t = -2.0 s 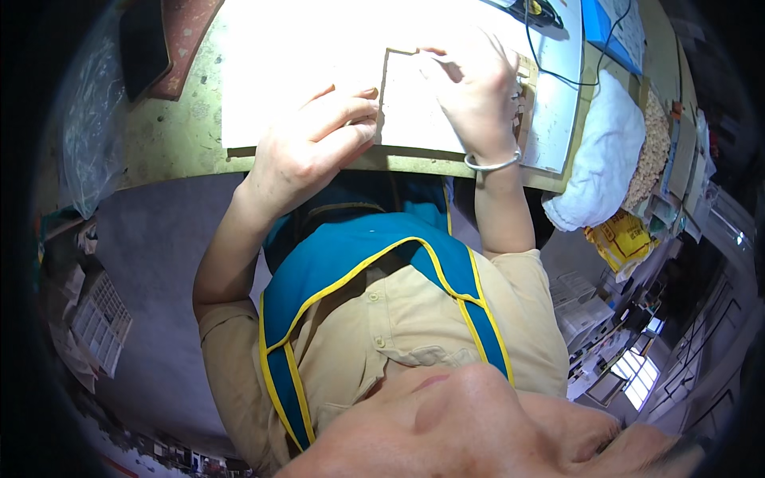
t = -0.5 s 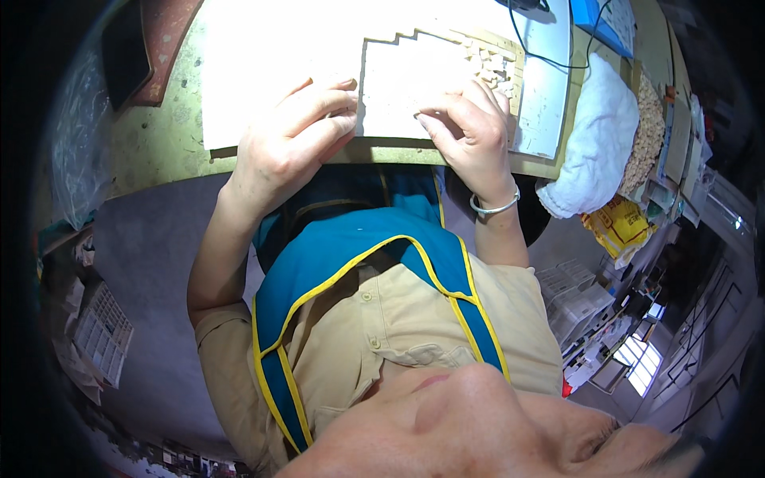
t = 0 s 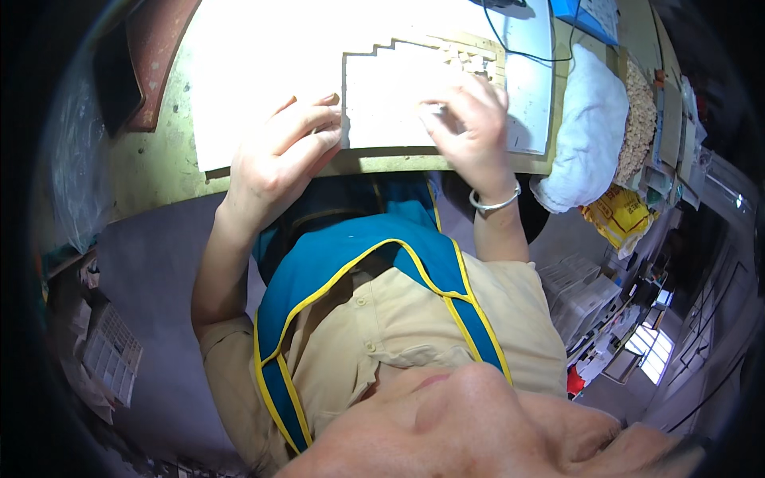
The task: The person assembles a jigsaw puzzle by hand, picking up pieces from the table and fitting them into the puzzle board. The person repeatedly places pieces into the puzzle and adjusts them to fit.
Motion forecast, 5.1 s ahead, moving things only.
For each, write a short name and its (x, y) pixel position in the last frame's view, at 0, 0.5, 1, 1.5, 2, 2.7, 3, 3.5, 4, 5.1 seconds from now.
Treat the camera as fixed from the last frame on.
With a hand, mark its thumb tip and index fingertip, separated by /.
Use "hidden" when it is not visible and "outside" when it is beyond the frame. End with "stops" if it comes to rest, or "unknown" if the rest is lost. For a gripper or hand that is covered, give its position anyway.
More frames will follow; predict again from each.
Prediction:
small pale wooden puzzle tile: hidden (492, 71) (455, 67) (383, 62) (374, 49) (378, 49) (377, 49) (378, 50) (378, 50) hidden
small pale wooden puzzle tile: hidden hidden hidden hidden hidden hidden hidden (479, 65) (430, 82) (357, 60)
right hand: (420, 116)/(426, 106) (487, 79)/(493, 67) (460, 76)/(460, 70) (392, 64)/(389, 60) (384, 60)/(389, 54) (401, 58)/(390, 51) (390, 56)/(388, 50) (472, 74)/(483, 65) (430, 87)/(433, 80) (365, 63)/(366, 55)

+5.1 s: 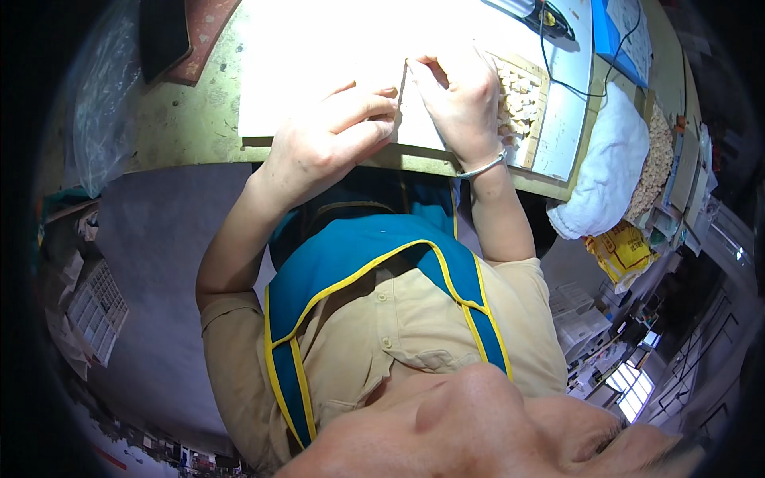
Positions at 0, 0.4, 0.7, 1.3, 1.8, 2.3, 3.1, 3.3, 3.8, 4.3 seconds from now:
small pale wooden puzzle tile: hidden hidden hidden hidden hidden hidden hidden hidden (530, 87) (492, 75)
right hand: (419, 64)/(421, 57) (421, 68)/(424, 55) (419, 74)/(414, 61) (429, 84)/(429, 72) (423, 65)/(430, 59) (417, 70)/(423, 63) (509, 113)/(515, 103) (500, 108)/(513, 94) (526, 95)/(535, 91) (498, 89)/(497, 70)

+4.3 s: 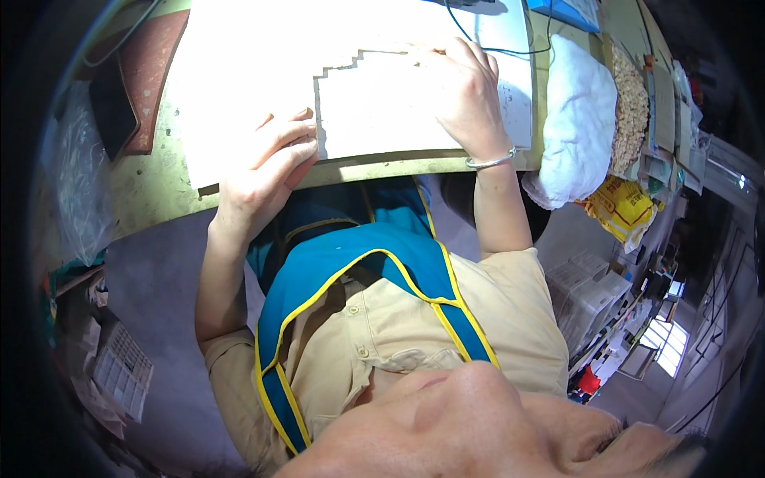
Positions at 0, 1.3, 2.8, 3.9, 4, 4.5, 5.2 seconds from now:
small pale wooden puzzle tile: (416, 63) (407, 82) (352, 75) (346, 81) (343, 80) (343, 72) (344, 70)
right hand: (427, 76)/(420, 57) (407, 87)/(411, 73) (356, 82)/(357, 73) (362, 88)/(357, 76) (355, 87)/(350, 77) (358, 73)/(349, 60) (349, 76)/(350, 64)

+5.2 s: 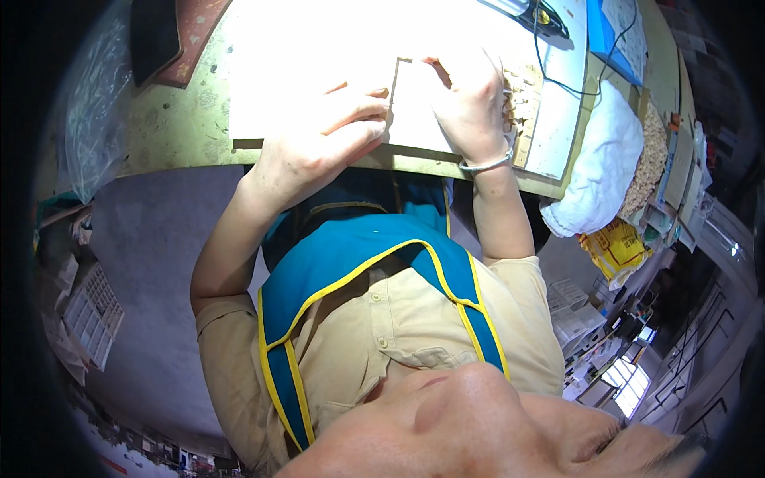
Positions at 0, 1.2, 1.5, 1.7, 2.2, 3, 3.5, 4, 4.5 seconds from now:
small pale wooden puzzle tile: hidden (450, 109) (432, 96) (434, 98) (414, 85) (411, 75) (405, 76) (406, 74) (401, 70)
left hand: (376, 138)/(378, 126) (363, 130)/(373, 125) (365, 133)/(379, 126) stops
right hand: (421, 66)/(426, 54) (451, 113)/(458, 105) (435, 92)/(438, 81) (448, 100)/(453, 88) (423, 90)/(427, 79) (411, 84)/(420, 74) (411, 84)/(416, 75) (413, 85)/(418, 74) (403, 81)/(404, 65)

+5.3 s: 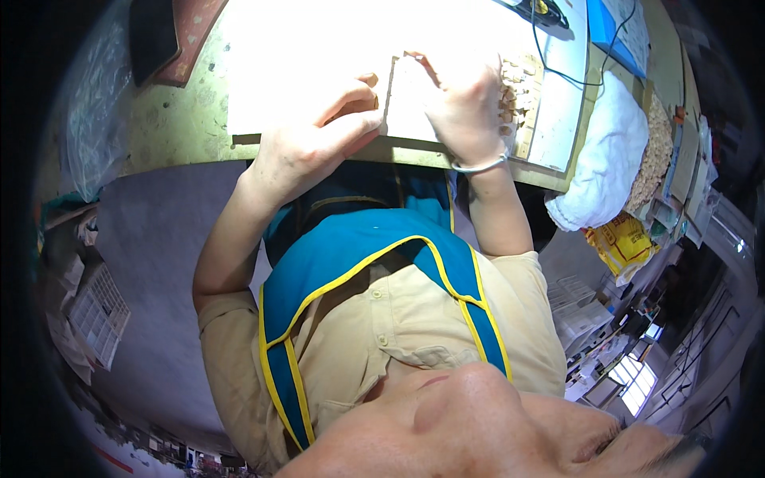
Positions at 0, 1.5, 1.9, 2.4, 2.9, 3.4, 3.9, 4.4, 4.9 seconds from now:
small pale wooden puzzle tile: hidden (444, 94) (441, 93) (427, 86) (427, 87) (432, 95) (422, 84) (406, 75) (401, 68)
right hand: (430, 70)/(424, 59) (458, 93)/(455, 86) (450, 98)/(455, 88) (447, 88)/(449, 79) (437, 91)/(440, 82) (432, 100)/(441, 88) (410, 96)/(426, 85) (404, 88)/(414, 77) (422, 71)/(418, 62)

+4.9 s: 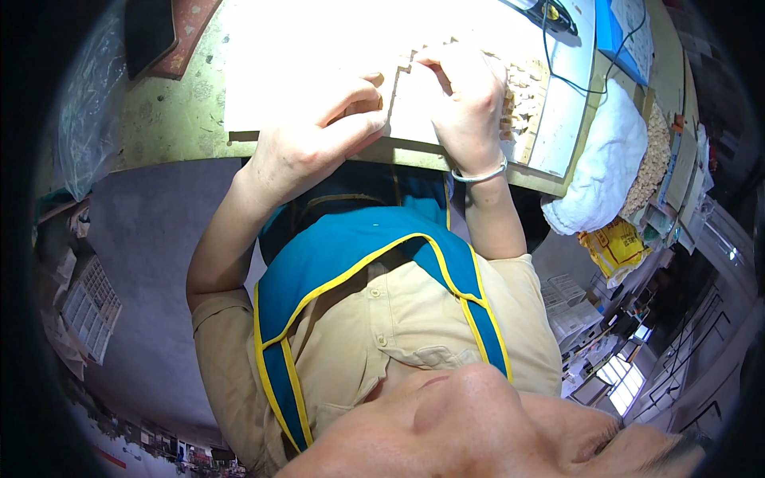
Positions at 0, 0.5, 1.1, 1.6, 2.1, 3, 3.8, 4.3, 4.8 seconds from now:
small pale wooden puzzle tile: hidden hidden (503, 128) (413, 88) (400, 70) hidden hidden hidden hidden
small pale wooden puzzle tile: hidden hidden hidden hidden hidden (515, 140) (399, 87) (398, 79) (395, 80)
right hand: (426, 70)/(424, 61) (406, 66)/(414, 63) (499, 137)/(504, 124) (415, 100)/(420, 86) (401, 83)/(403, 73) (508, 145)/(521, 136) (401, 95)/(414, 85) (396, 93)/(409, 82) (411, 96)/(418, 84)

